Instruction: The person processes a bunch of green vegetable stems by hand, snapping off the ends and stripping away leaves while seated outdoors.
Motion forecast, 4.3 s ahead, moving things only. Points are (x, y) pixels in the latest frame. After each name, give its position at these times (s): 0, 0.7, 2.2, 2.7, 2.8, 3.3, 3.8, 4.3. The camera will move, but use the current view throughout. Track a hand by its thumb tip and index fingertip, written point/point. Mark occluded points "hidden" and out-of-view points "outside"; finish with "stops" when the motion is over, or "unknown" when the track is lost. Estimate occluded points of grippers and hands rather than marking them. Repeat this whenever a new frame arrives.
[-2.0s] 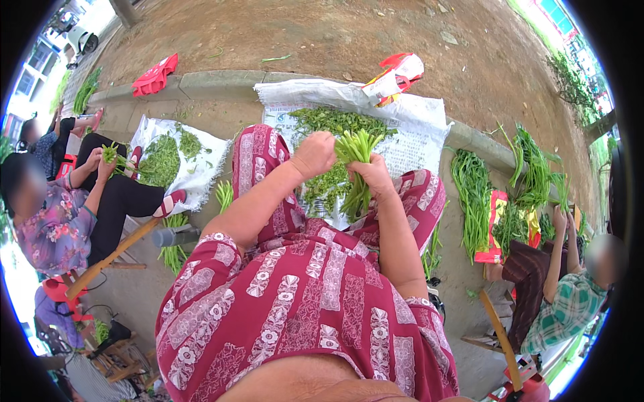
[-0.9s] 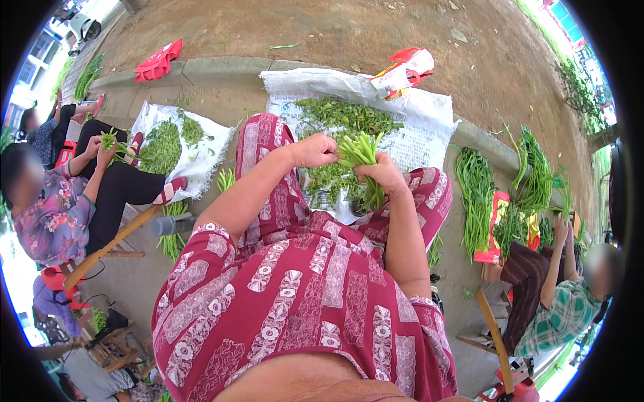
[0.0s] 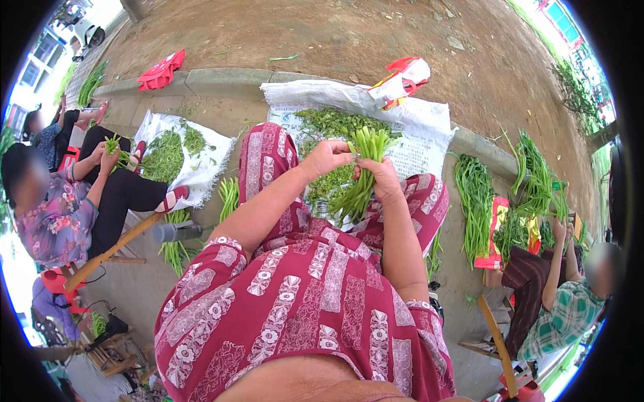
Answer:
bunch of green vegetable stems: (364, 171) (358, 172) (352, 161) (334, 153) (335, 153) (343, 155) (346, 150) (342, 146)
left hand: (354, 157)/(356, 156) (348, 146)/(346, 145) (364, 178)/(366, 171) (341, 135)/(351, 137) (341, 133)/(352, 136) (353, 148)/(360, 142) (352, 138)/(356, 132) (353, 140)/(354, 135)
right hand: (360, 160)/(358, 154) (352, 162)/(350, 159) (349, 155)/(348, 154) (346, 162)/(344, 145) (349, 158)/(345, 144) (330, 173)/(337, 161) (340, 164)/(357, 145) (338, 167)/(355, 144)

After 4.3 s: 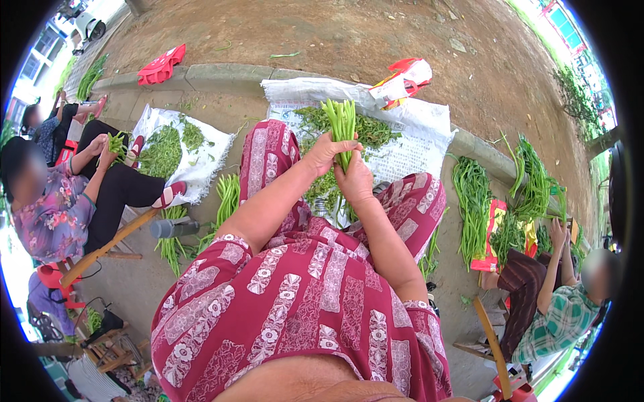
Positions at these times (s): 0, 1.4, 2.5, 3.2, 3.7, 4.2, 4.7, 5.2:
bunch of green vegetable stems: (342, 146) (338, 157) (343, 160) stops
right hand: (338, 167)/(355, 145) (342, 159)/(341, 157) (354, 156)/(360, 156) (358, 156)/(362, 160) (357, 158)/(362, 157) (353, 161)/(354, 159) (357, 161)/(358, 163) (375, 147)/(378, 149)

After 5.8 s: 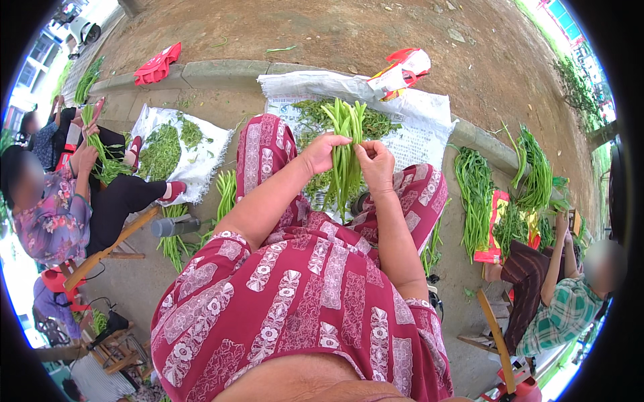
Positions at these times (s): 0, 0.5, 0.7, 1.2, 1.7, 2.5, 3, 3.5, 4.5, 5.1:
left hand: (346, 139)/(358, 136) (352, 145)/(360, 141) (352, 148)/(361, 143) (359, 151)/(363, 143) (356, 148)/(359, 143) (357, 163)/(360, 148) (359, 168)/(359, 159) (359, 169)/(360, 160) (348, 139)/(361, 146) (343, 135)/(363, 141)
right hand: (357, 147)/(361, 148) (360, 146)/(366, 147) (362, 146)/(367, 148) (357, 147)/(357, 148) (381, 137)/(379, 138) (359, 151)/(361, 149) (360, 149)/(365, 151) (366, 147)/(370, 152) (349, 156)/(351, 155) (353, 154)/(359, 153)

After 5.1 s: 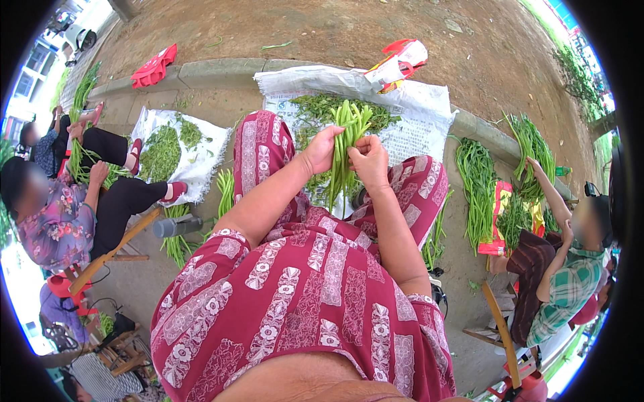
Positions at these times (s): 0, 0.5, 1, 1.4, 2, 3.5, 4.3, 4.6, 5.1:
bunch of green vegetable stems: (343, 151) (346, 155) (348, 156) (349, 155) (349, 157) (344, 163) (322, 131) (304, 118) (295, 103)
single green vegetable stem: hidden hidden hidden hidden hidden hidden (391, 143) (406, 150) (452, 145)
left hand: (340, 130)/(361, 134) (355, 144)/(363, 145) (352, 138)/(364, 142) (352, 142)/(364, 141) (359, 153)/(366, 144) (359, 168)/(366, 155) (323, 105)/(327, 104) (307, 97)/(308, 92) (293, 82)/(297, 74)
right hand: (351, 149)/(357, 147) (352, 145)/(360, 146) (355, 142)/(361, 147) (361, 138)/(360, 147) (361, 143)/(367, 134) (354, 143)/(366, 125) (431, 133)/(436, 125) (447, 139)/(453, 131) (490, 141)/(501, 140)

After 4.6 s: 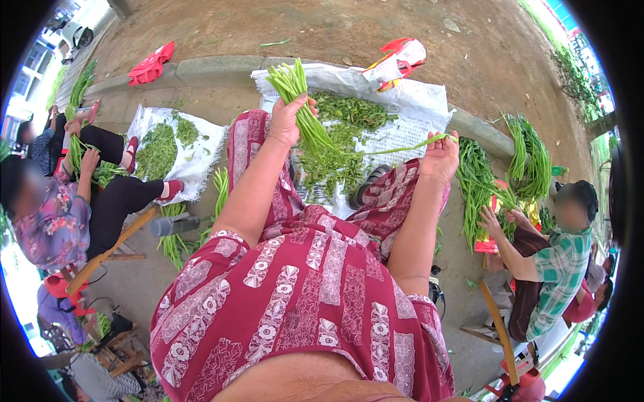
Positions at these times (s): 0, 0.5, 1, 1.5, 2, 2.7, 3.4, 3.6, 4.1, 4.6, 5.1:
bunch of green vegetable stems: (303, 116) (294, 100) (322, 124) (336, 135) (341, 143) (326, 136) (336, 144) (337, 142) (338, 142) (335, 138) (342, 146)
single green vegetable stem: (404, 149) (450, 144) (362, 121) (359, 124) hidden hidden hidden hidden hidden hidden hidden
left hand: (306, 94)/(308, 89) (293, 80)/(297, 71) (336, 105)/(333, 105) (351, 126)/(355, 119) (355, 134)/(359, 130) (334, 112)/(332, 113) (343, 125)/(348, 120) (343, 124)/(347, 121) (344, 126)/(349, 121) (346, 130)/(349, 124) (353, 141)/(358, 134)
right hand: (446, 138)/(452, 131) (489, 141)/(499, 139) (372, 113)/(375, 100) (367, 114)/(368, 102) (364, 120)/(370, 100) (346, 140)/(349, 135) (346, 136)/(351, 139) (352, 133)/(356, 137) (352, 134)/(356, 138) (353, 131)/(356, 129) (362, 120)/(361, 123)

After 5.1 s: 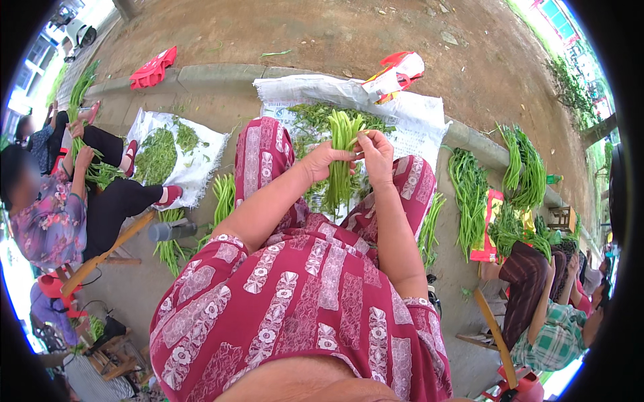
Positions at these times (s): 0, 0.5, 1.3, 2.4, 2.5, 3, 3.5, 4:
bunch of green vegetable stems: (340, 159) (326, 147) (308, 124) (321, 152) (321, 151) (323, 158) (312, 158) (318, 152)
left hand: (351, 154)/(356, 147) (322, 119)/(325, 124) (324, 126)/(320, 122) (336, 155)/(335, 152) (334, 153)/(333, 151) (338, 160)/(336, 159) (323, 146)/(321, 146) (329, 153)/(329, 149)
right hand: (361, 134)/(359, 136) (369, 137)/(365, 138) (404, 133)/(403, 132) (366, 146)/(365, 143) (367, 148)/(366, 143) (365, 149)/(366, 148) (396, 133)/(394, 129) (365, 144)/(365, 135)

